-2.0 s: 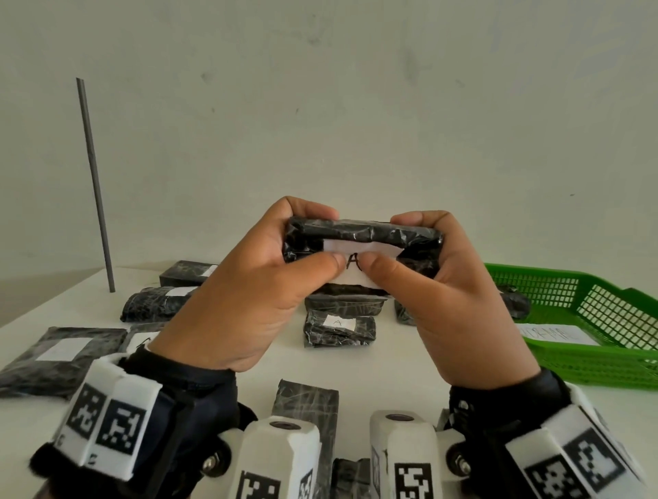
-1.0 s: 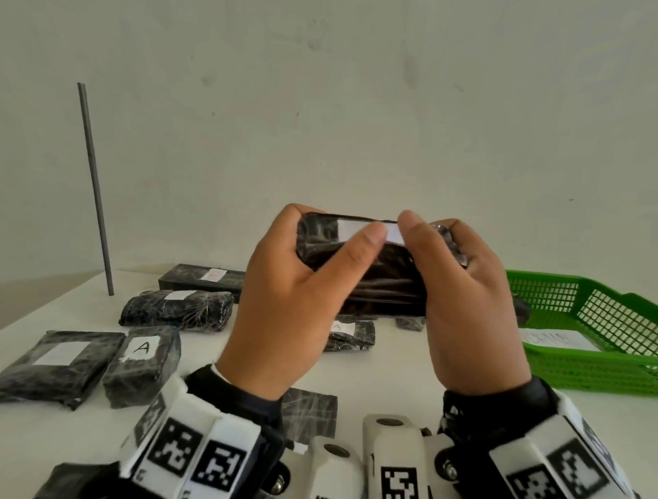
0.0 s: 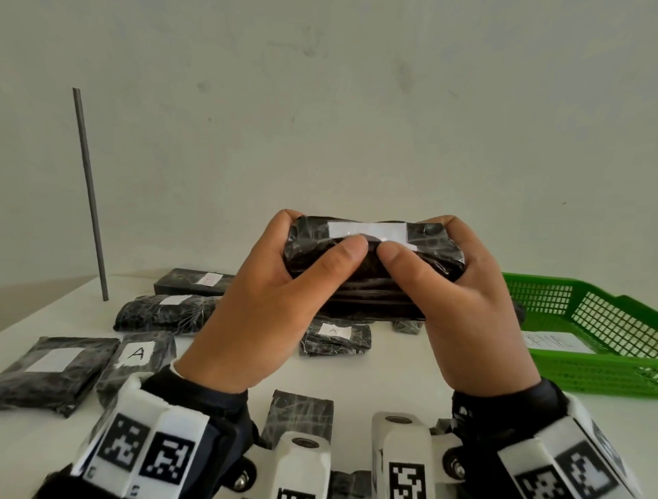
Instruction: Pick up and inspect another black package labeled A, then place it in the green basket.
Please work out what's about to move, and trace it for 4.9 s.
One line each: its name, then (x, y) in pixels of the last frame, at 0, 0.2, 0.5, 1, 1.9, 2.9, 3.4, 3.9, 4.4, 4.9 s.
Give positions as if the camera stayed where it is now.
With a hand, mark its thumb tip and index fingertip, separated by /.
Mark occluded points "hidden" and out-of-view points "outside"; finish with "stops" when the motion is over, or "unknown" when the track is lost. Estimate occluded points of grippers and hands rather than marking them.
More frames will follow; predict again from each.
black wrapped package labeled A: (373, 268) (372, 268) (364, 269) (355, 272) (352, 277) (358, 272) (375, 280) (368, 282) (369, 280) (364, 277)
left hand: (366, 239)/(346, 243) (364, 234)/(344, 247) (354, 243)/(342, 242) (333, 255)/(333, 247) (334, 251)/(344, 251) (343, 279)/(368, 266) (379, 250)/(357, 235) (359, 245)/(335, 251) (355, 239)/(335, 251) (343, 249)/(353, 264)
right hand: (378, 255)/(395, 247) (377, 255)/(393, 247) (373, 259)/(388, 251) (399, 262)/(387, 264) (358, 298)/(365, 254) (395, 227)/(373, 240) (422, 214)/(392, 261) (389, 231)/(385, 251) (381, 241)/(387, 256) (374, 232)/(377, 249)

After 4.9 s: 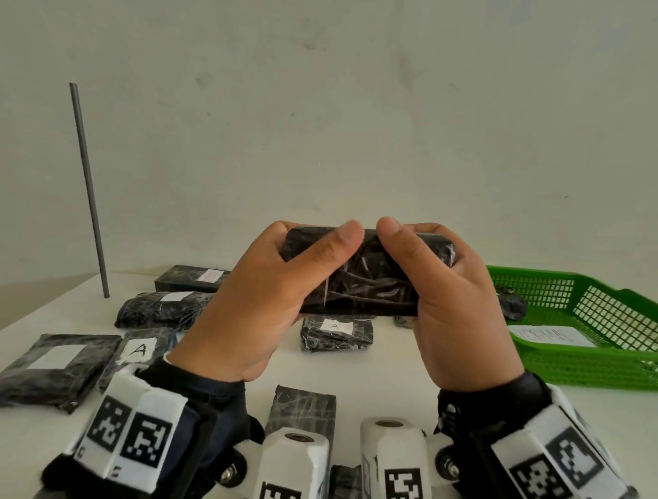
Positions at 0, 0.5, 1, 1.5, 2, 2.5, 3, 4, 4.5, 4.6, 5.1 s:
black wrapped package labeled A: (367, 271) (364, 270) (351, 260) (362, 259) (360, 252) (372, 272) (366, 266) (355, 261) (359, 261) stops
left hand: (346, 242)/(355, 257) (340, 244)/(340, 241) (321, 228)/(327, 233) (341, 257)/(343, 242) (320, 220)/(354, 238) (355, 229)/(350, 235) (360, 225)/(341, 234) (324, 226)/(337, 238) (318, 218)/(342, 237) (332, 210)/(343, 238) (323, 228)/(359, 241)
right hand: (377, 224)/(380, 242) (380, 238)/(374, 241) (377, 241)/(368, 236) (377, 266)/(374, 237) (411, 233)/(373, 237) (406, 225)/(389, 253) (402, 231)/(388, 237) (357, 275)/(371, 240) (387, 236)/(374, 242) (402, 234)/(376, 246) (420, 223)/(376, 246)

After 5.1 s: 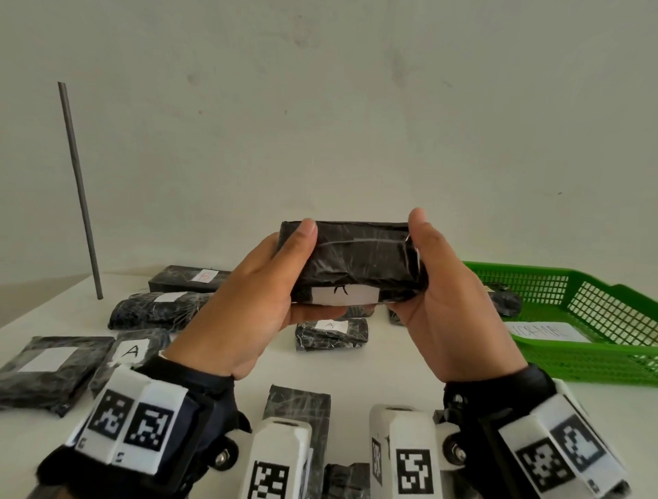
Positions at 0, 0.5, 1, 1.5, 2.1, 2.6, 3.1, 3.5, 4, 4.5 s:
black wrapped package labeled A: (352, 262) (353, 264) (346, 263) (354, 265) (351, 269) (353, 273) (352, 274) (349, 273) (300, 253) (341, 263)
left hand: (312, 226)/(350, 240) (317, 216)/(375, 229) (344, 213)/(339, 215) (335, 254)/(354, 233) (332, 266)/(357, 243) (337, 273)/(360, 250) (349, 278)/(356, 253) (326, 252)/(353, 246) (264, 211)/(315, 214) (301, 237)/(326, 244)
right hand: (411, 221)/(368, 245) (381, 216)/(341, 245) (352, 253)/(327, 230) (358, 259)/(333, 251) (361, 252)/(335, 252) (368, 244)/(334, 263) (354, 249)/(334, 261) (348, 278)/(331, 259) (313, 298)/(323, 243) (359, 273)/(376, 225)

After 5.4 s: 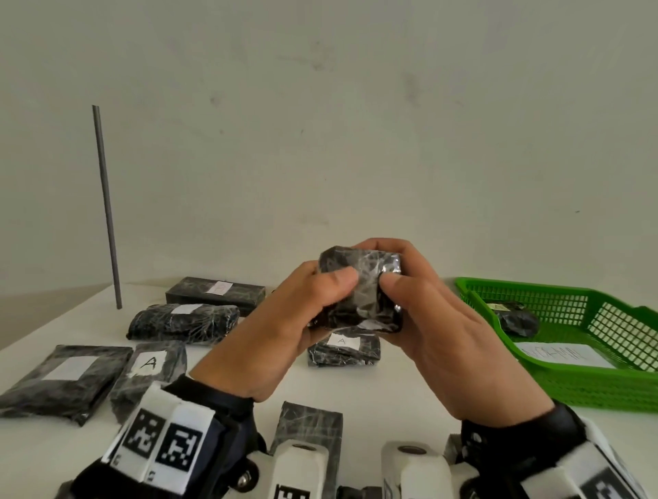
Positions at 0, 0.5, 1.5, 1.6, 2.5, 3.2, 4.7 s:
black wrapped package labeled A: (360, 289) (362, 298) (368, 308) (369, 304) (357, 299) stops
left hand: (357, 282)/(382, 275) (374, 309)/(387, 291) (387, 296)/(377, 286) (368, 295)/(378, 286) (369, 312)/(371, 312) (361, 288)/(380, 278) (357, 287)/(366, 290)
right hand: (386, 284)/(353, 271) (391, 276)/(348, 270) (385, 269)/(353, 282) (384, 267)/(352, 282) (365, 310)/(346, 276) (386, 280)/(347, 290) (371, 304)/(345, 275)

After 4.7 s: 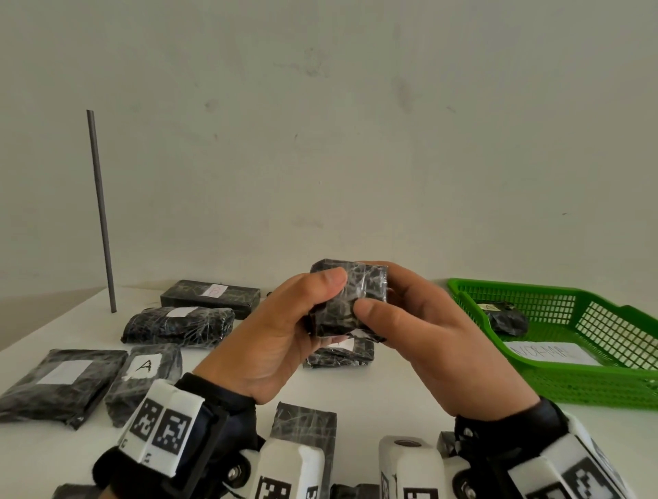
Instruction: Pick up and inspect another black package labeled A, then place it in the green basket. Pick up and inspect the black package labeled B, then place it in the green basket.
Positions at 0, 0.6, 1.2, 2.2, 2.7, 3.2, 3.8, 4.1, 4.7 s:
black wrapped package labeled A: (347, 298) (398, 340) (439, 324) (568, 301) (593, 312) (548, 320) (555, 322) stops
black wrapped package labeled B: hidden (509, 483) (509, 483) (509, 483) (509, 483) (509, 483) (509, 483) (509, 483) (416, 272)
left hand: (347, 291)/(358, 292) (382, 296)/(371, 295) (380, 317)/(398, 292) (531, 286)/(530, 299) (495, 315)/(486, 296) (484, 316)/(474, 304) (486, 294)/(468, 300) (468, 377)/(448, 370) (359, 242)/(371, 262)
right hand: (362, 306)/(337, 278) (386, 333)/(379, 305) (477, 333)/(446, 293) (589, 321)/(573, 283) (615, 311)/(590, 287) (567, 318)/(563, 310) (521, 290)/(519, 291) outside/(486, 419) (413, 322)/(434, 210)

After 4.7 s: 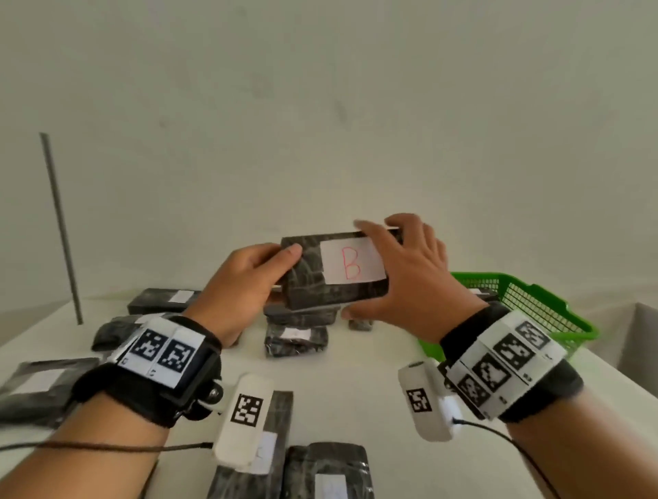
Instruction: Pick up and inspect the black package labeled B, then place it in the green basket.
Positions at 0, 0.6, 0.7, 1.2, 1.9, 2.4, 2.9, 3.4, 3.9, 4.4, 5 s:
black wrapped package labeled B: (347, 270) (308, 278) (308, 277) (312, 277) (318, 270) (314, 266) (313, 261) (314, 258) (319, 267) (317, 265) (323, 257)
left hand: (295, 249)/(308, 264) (261, 244)/(267, 252) (263, 241)/(265, 253) (282, 242)/(280, 259) (281, 237)/(277, 257) (249, 241)/(269, 237) (245, 233)/(263, 245) (274, 245)/(265, 225) (276, 244)/(271, 237) (290, 255)/(270, 234) (277, 254)/(271, 227)
right hand: (339, 309)/(355, 220) (352, 246)/(343, 260) (340, 242)/(343, 257) (330, 240)/(344, 253) (323, 238)/(355, 246) (364, 234)/(356, 257) (377, 231)/(371, 231) (352, 234)/(349, 251) (330, 240)/(364, 241) (323, 250)/(360, 241) (378, 234)/(371, 237)

